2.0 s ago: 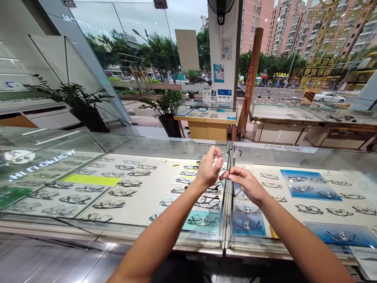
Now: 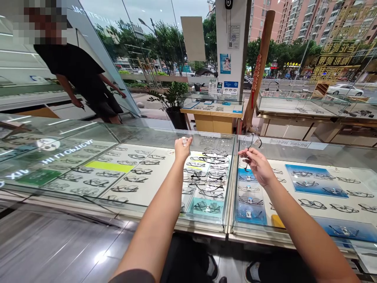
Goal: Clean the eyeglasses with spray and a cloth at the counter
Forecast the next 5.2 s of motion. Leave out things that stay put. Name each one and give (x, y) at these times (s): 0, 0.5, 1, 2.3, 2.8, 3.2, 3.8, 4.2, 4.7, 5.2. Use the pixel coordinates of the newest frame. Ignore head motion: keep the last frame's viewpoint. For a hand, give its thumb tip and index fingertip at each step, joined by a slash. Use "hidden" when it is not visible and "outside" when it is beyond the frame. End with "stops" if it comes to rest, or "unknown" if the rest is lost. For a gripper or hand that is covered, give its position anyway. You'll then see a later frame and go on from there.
cream cleaning cloth: hidden hidden (157, 135) (234, 159) (234, 160) (235, 155) (239, 158) (241, 167) stops
half-rim eyeglasses with tag: (251, 150) (251, 149) (254, 149) (252, 151) (252, 150) (259, 151) (252, 151) (252, 152) (249, 150) (249, 151)
left hand: (191, 138)/(189, 142) (191, 139)/(190, 143) (163, 133)/(156, 128) (240, 153)/(233, 152) (238, 150)/(234, 153) (229, 148)/(234, 145) (235, 149)/(239, 150) (241, 157)/(239, 157) (247, 167)/(247, 158) (248, 164)/(246, 157)
right hand: (245, 151)/(245, 154) (245, 151)/(245, 154) (250, 148)/(249, 150) (247, 151)/(245, 153) (244, 152)/(243, 155) (253, 146)/(251, 149) (248, 149)/(248, 151) (247, 151)/(244, 151) (244, 155)/(240, 154) (245, 153)/(242, 154)

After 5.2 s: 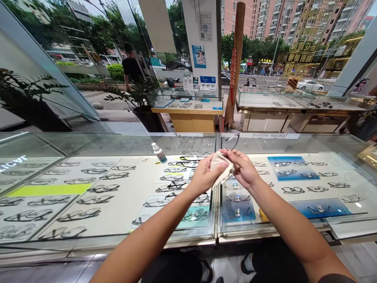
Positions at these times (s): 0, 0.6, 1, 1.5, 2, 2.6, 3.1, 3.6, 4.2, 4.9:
cream cleaning cloth: (221, 167) (227, 168) (221, 172) (215, 158) (214, 159) (214, 158) (209, 156) (200, 150) (199, 156) (207, 160)
half-rim eyeglasses with tag: (230, 150) (231, 153) (228, 150) (228, 153) (220, 152) (220, 153) (220, 160) (238, 145) (230, 151) (225, 156)
left hand: (230, 163)/(228, 156) (230, 168)/(231, 167) (225, 159)/(226, 161) (213, 148)/(221, 157) (217, 154)/(218, 156) (216, 155)/(216, 158) (203, 143)/(208, 151) (205, 143)/(198, 142) (211, 149)/(209, 145) (223, 162)/(215, 144)
right hand: (227, 152)/(224, 153) (231, 151)/(228, 153) (224, 156)/(219, 158) (228, 151)/(226, 157) (221, 160)/(220, 167) (222, 161)/(221, 170) (219, 165)/(216, 171) (240, 142)/(236, 149) (233, 151)/(231, 159) (233, 152)/(230, 160)

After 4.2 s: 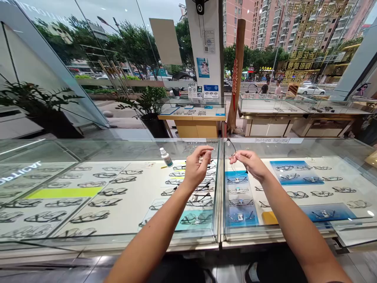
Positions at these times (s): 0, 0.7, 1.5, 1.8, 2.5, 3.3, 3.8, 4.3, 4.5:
cream cleaning cloth: (203, 160) (210, 164) (179, 122) (181, 122) (182, 117) (185, 116) (186, 118) stops
half-rim eyeglasses with tag: (232, 155) (227, 160) (220, 112) (223, 112) (226, 113) (229, 109) stops
left hand: (214, 153)/(212, 149) (226, 166)/(218, 148) (215, 120)/(188, 101) (212, 118)/(196, 102) (212, 118)/(199, 105) (214, 114)/(200, 103) (217, 117)/(198, 106) (215, 117)/(200, 106) (215, 118)/(201, 105)
right hand: (234, 154)/(233, 163) (235, 156)/(232, 164) (239, 123)/(250, 106) (242, 118)/(251, 106) (248, 119)/(257, 107) (248, 116)/(257, 104) (248, 116)/(252, 104) (248, 116)/(254, 103) (247, 116)/(255, 103)

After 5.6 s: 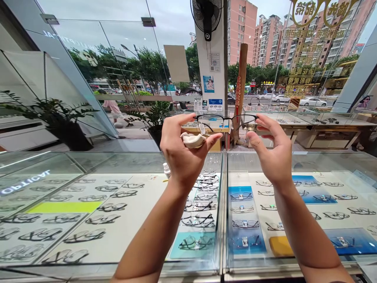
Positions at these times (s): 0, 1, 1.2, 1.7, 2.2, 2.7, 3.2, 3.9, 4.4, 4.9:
cream cleaning cloth: (193, 141) (197, 143) (199, 143) (197, 140) (193, 139) (196, 137) (198, 138) (211, 152) (214, 157) (213, 163)
half-rim eyeglasses with tag: (227, 122) (229, 124) (231, 125) (231, 126) (228, 129) (229, 129) (230, 129) (224, 135) (227, 147) (227, 144)
left hand: (220, 136)/(195, 115) (224, 139)/(198, 118) (225, 138)/(200, 118) (226, 137)/(203, 116) (221, 137)/(200, 118) (220, 135)/(202, 121) (222, 138)/(202, 121) (218, 127)/(225, 133) (226, 137)/(224, 148) (228, 139)/(226, 150)
right hand: (248, 132)/(254, 114) (264, 122)/(258, 122) (264, 121)/(259, 122) (263, 122)/(257, 124) (260, 123)/(256, 127) (262, 122)/(257, 128) (261, 121)/(257, 127) (236, 144)/(236, 127) (229, 151)/(223, 138) (229, 150)/(226, 144)

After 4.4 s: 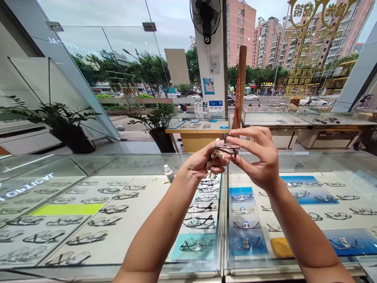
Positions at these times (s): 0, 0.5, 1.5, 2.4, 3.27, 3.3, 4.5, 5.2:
cream cleaning cloth: (214, 158) (213, 164) (143, 137) (149, 141) (213, 158) (215, 159) (197, 176) (217, 178)
half-rim eyeglasses with tag: (227, 148) (227, 145) (200, 186) hidden hidden hidden hidden hidden
black full-rim eyeglasses: hidden hidden hidden hidden (240, 168) (241, 168) (226, 171) (234, 174)
left hand: (226, 139)/(224, 149) (228, 141)/(226, 151) (166, 131)/(151, 147) (171, 139)/(156, 147) (221, 161)/(218, 164) (223, 161)/(220, 165) (207, 166)/(202, 165) (234, 178)/(227, 182)
right hand: (229, 152)/(222, 140) (229, 151)/(226, 146) (200, 197)/(204, 196) (206, 181)/(204, 180) (244, 168)/(240, 168) (244, 169)/(239, 169) (238, 179)/(230, 180) (236, 177)/(231, 176)

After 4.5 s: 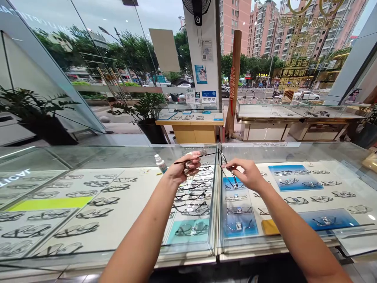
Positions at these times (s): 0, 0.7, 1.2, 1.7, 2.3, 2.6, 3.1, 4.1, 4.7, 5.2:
small white spray bottle: (161, 164) (161, 164) (161, 164) (161, 164) (161, 164) (161, 164) (161, 161) (203, 165) (210, 170) (215, 178)
cream cleaning cloth: (190, 165) (210, 166) (202, 160) (210, 166) (194, 158) hidden hidden hidden hidden hidden
black full-rim eyeglasses: (219, 160) (227, 163) (233, 154) (238, 152) (252, 145) (251, 144) (249, 146) (230, 161) (222, 168) (232, 162)
left hand: (199, 155)/(195, 155) (227, 166)/(220, 170) (215, 153)/(210, 157) (223, 157)/(219, 163) (194, 150)/(198, 153) (145, 152)/(151, 145) (173, 157)/(163, 160) (201, 152)/(205, 177) (215, 161)/(209, 180) (226, 174)/(211, 185)
right hand: (231, 168)/(223, 168) (230, 165)/(224, 165) (238, 157)/(232, 154) (241, 150)/(244, 151) (253, 146)/(252, 147) (254, 145)/(253, 147) (251, 147)/(251, 147) (226, 165)/(227, 168) (219, 176)/(223, 179) (228, 164)/(230, 166)

